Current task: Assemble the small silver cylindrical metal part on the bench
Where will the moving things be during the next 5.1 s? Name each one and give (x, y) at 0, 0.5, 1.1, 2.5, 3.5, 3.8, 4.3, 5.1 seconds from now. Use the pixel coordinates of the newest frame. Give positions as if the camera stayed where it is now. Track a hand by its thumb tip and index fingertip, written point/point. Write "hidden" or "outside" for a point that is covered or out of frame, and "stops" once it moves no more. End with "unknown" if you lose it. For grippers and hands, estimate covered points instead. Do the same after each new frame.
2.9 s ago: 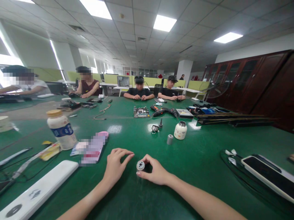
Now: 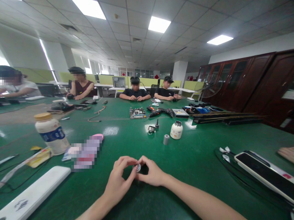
left hand: (136, 168)/(137, 165) (137, 167)/(136, 162) (130, 163)/(130, 162) (136, 167)/(136, 166) (136, 167)/(133, 163) (136, 168)/(136, 162) (129, 159)/(126, 159) (135, 167)/(134, 166)

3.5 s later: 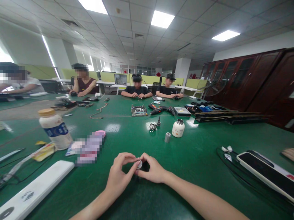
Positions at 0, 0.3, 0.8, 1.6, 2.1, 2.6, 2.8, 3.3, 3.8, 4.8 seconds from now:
left hand: (138, 163)/(134, 159) (137, 164)/(137, 159) (130, 156)/(127, 155) (137, 163)/(135, 162) (137, 167)/(137, 156) (140, 171)/(140, 164) (141, 170)/(141, 166) (141, 171)/(142, 165) (141, 171)/(142, 166) (140, 163)/(141, 163)
right hand: (134, 175)/(139, 165) (134, 174)/(138, 165) (134, 175)/(138, 165) (135, 174)/(139, 166) (143, 173)/(138, 162) (136, 165)/(135, 163) (136, 163)/(136, 163) (148, 154)/(148, 154) (135, 162)/(135, 162) (141, 157)/(137, 165)

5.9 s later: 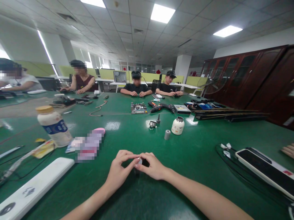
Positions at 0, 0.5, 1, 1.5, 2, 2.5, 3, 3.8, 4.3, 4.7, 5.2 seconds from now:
left hand: (138, 159)/(139, 158) (139, 161)/(139, 160) (140, 167)/(139, 152) (140, 167)/(139, 156) (140, 167)/(141, 158) (141, 167)/(141, 159) (138, 166)/(140, 158) (139, 159)/(140, 159) (130, 150)/(131, 148) (129, 155)/(130, 154) (137, 160)/(140, 159)
right hand: (133, 167)/(135, 164) (134, 166)/(135, 163) (142, 151)/(139, 155) (137, 156)/(138, 156) (148, 150)/(149, 149) (135, 162)/(136, 160) (136, 166)/(139, 155) (136, 175)/(137, 163) (135, 177)/(139, 164) stops

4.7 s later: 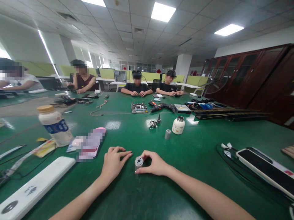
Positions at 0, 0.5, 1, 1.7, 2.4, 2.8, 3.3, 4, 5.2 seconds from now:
left hand: (130, 155)/(131, 154) (138, 160)/(141, 158) (138, 160)/(140, 159) (139, 158)/(141, 157) (140, 159)/(142, 160) (142, 166)/(142, 157) (145, 167)/(142, 160) (143, 167)/(142, 160) (149, 172)/(147, 160)
right hand: (135, 176)/(140, 164) (135, 176)/(140, 164) (134, 174)/(139, 163) (135, 173)/(140, 164) (136, 174)/(138, 164) (138, 162)/(137, 159) (148, 151)/(147, 149) (138, 160)/(138, 160) (148, 154)/(148, 152)

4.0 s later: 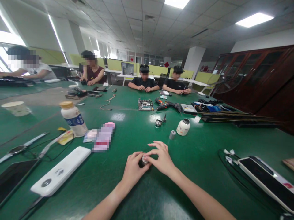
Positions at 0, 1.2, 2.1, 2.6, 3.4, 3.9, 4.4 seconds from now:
silver cylindrical metal part: (145, 160) (148, 161) (151, 164) stops
left hand: (148, 163)/(148, 156) (153, 168)/(152, 157) (156, 170)/(153, 159) (156, 170)/(154, 159) (153, 167)/(151, 161) stops
right hand: (144, 157)/(144, 157) (153, 151)/(153, 150) (152, 160)/(150, 160) (150, 163)/(151, 163) (158, 156)/(158, 153) (152, 163)/(150, 160) (151, 161)/(152, 160)

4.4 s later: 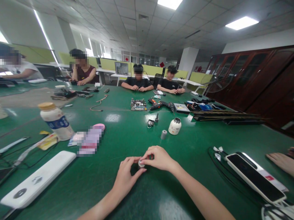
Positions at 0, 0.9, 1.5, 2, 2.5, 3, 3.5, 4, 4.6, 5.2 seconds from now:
right hand: (140, 163)/(141, 161) (148, 153)/(149, 152) (142, 165)/(141, 162) (141, 165)/(139, 163) (140, 164)/(140, 163) (141, 161)/(140, 161) (139, 163)/(144, 163) (145, 155)/(147, 154) (147, 155)/(147, 153) (140, 164)/(143, 162)

